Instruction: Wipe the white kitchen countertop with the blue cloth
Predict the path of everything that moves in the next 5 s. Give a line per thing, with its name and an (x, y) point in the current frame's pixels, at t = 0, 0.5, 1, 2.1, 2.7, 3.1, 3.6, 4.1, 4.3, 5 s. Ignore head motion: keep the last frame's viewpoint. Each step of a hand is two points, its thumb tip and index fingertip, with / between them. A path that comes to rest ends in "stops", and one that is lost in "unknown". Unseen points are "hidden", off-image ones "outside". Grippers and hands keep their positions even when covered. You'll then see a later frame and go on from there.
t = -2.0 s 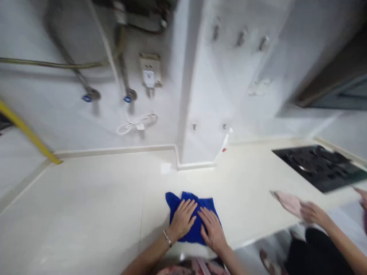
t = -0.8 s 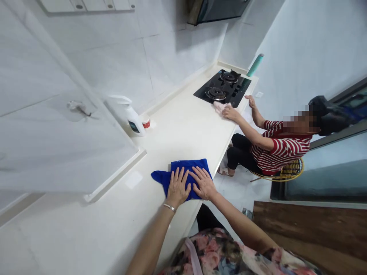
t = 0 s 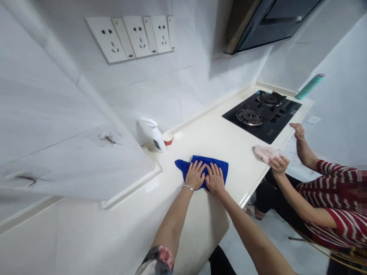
blue cloth: (204, 170) (157, 201) outside outside outside (87, 219) (94, 220) outside outside outside
left hand: (203, 174)/(205, 164) (155, 206)/(155, 193) outside outside outside (87, 221)/(87, 209) (93, 225)/(90, 214) outside/(64, 274) outside outside
right hand: (206, 175)/(206, 164) (161, 205)/(157, 192) outside outside outside (97, 218)/(95, 207) (102, 220)/(100, 209) outside/(74, 262) outside outside

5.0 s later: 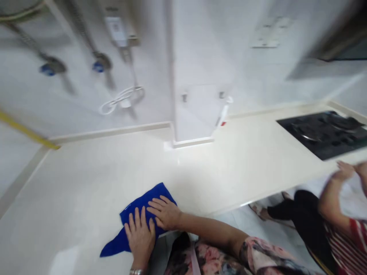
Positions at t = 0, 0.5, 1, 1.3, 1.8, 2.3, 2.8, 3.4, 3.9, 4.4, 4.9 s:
blue cloth: (144, 218) (228, 187) (232, 179) (228, 170) (230, 169) (228, 170) (219, 177) (216, 177) (216, 178) (211, 182) (220, 171)
left hand: (149, 221)/(143, 207) (231, 191)/(231, 181) (233, 182)/(235, 174) (229, 173)/(232, 166) (233, 172)/(234, 165) (230, 172)/(231, 166) (221, 180)/(222, 172) (219, 181)/(220, 173) (219, 182)/(220, 173) (213, 189)/(216, 179) (223, 176)/(224, 167)
right hand: (153, 220)/(146, 210) (235, 196)/(232, 184) (236, 187)/(236, 176) (234, 177)/(235, 166) (235, 176)/(236, 167) (233, 176)/(235, 167) (223, 181)/(225, 171) (221, 183)/(222, 173) (221, 183)/(222, 173) (217, 189)/(218, 177) (226, 179)/(227, 169)

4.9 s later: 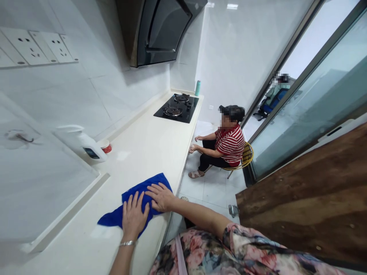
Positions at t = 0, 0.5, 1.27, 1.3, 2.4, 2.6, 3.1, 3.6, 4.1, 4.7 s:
blue cloth: (141, 202) (143, 216) (155, 164) (155, 163) (152, 135) (156, 140) (164, 165) (143, 215) (132, 184) (134, 156)
left hand: (146, 204)/(142, 194) (148, 219)/(144, 205) (158, 165)/(157, 158) (158, 163)/(157, 157) (155, 134)/(153, 132) (158, 141)/(156, 137) (166, 167)/(163, 160) (146, 222)/(142, 209) (136, 184)/(133, 177) (139, 154)/(136, 150)
right hand: (151, 203)/(145, 193) (152, 214)/(146, 204) (161, 165)/(159, 158) (161, 163)/(159, 156) (157, 135)/(155, 132) (160, 142)/(158, 138) (169, 165)/(165, 159) (150, 218)/(141, 208) (139, 182)/(134, 176) (141, 155)/(138, 150)

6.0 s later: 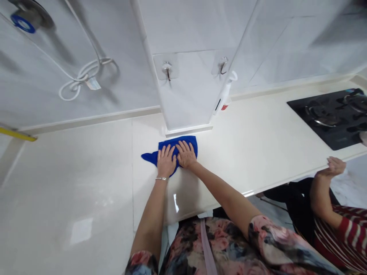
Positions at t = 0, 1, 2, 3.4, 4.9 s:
blue cloth: (174, 153) (235, 175) (226, 169) (170, 174) (145, 133)
left hand: (174, 155)/(173, 146) (237, 182)/(237, 169) (227, 176)/(232, 167) (171, 183)/(173, 171) (146, 131)/(147, 125)
right hand: (178, 154)/(175, 145) (242, 183)/(238, 170) (231, 177)/(234, 166) (176, 180)/(175, 169) (152, 132)/(151, 125)

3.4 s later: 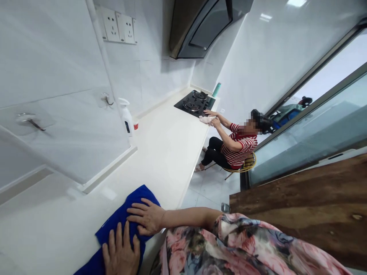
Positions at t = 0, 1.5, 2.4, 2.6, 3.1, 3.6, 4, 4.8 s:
blue cloth: (124, 231) (39, 225) (46, 247) (78, 242) (116, 243) (120, 242) (118, 243) outside
left hand: (133, 237)/(126, 223) (40, 222)/(36, 212) (58, 238)/(48, 229) (89, 236)/(79, 227) (125, 237)/(118, 225) (127, 243)/(121, 229) (127, 243)/(122, 228) outside
right hand: (137, 229)/(127, 219) (54, 213)/(45, 206) (67, 233)/(56, 224) (95, 233)/(85, 223) (132, 233)/(122, 221) (134, 235)/(124, 224) (134, 235)/(123, 224) outside

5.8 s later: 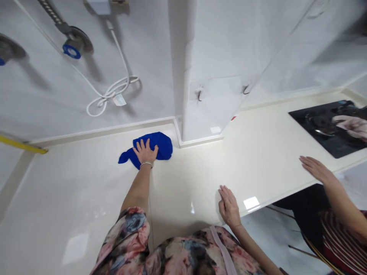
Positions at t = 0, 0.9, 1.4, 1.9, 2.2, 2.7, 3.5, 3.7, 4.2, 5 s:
blue cloth: (150, 149) (165, 189) (160, 150) (158, 136) (157, 137) (167, 165) (190, 182) (190, 181) (197, 180) (209, 187)
left hand: (156, 145)/(147, 139) (178, 192)/(177, 180) (174, 147)/(173, 141) (171, 130)/(171, 125) (171, 133)/(171, 128) (184, 167)/(182, 158) (205, 189)/(205, 177) (206, 187)/(205, 176) (190, 181)/(189, 170) (133, 213)/(134, 204)
right hand: (223, 201)/(218, 189) (223, 201)/(219, 189) (223, 202)/(219, 191) (224, 202)/(220, 191) (224, 201)/(219, 189) (221, 199)/(217, 187) (218, 195)/(215, 183) (217, 194)/(216, 183) (227, 198)/(223, 184) (209, 188)/(207, 183)

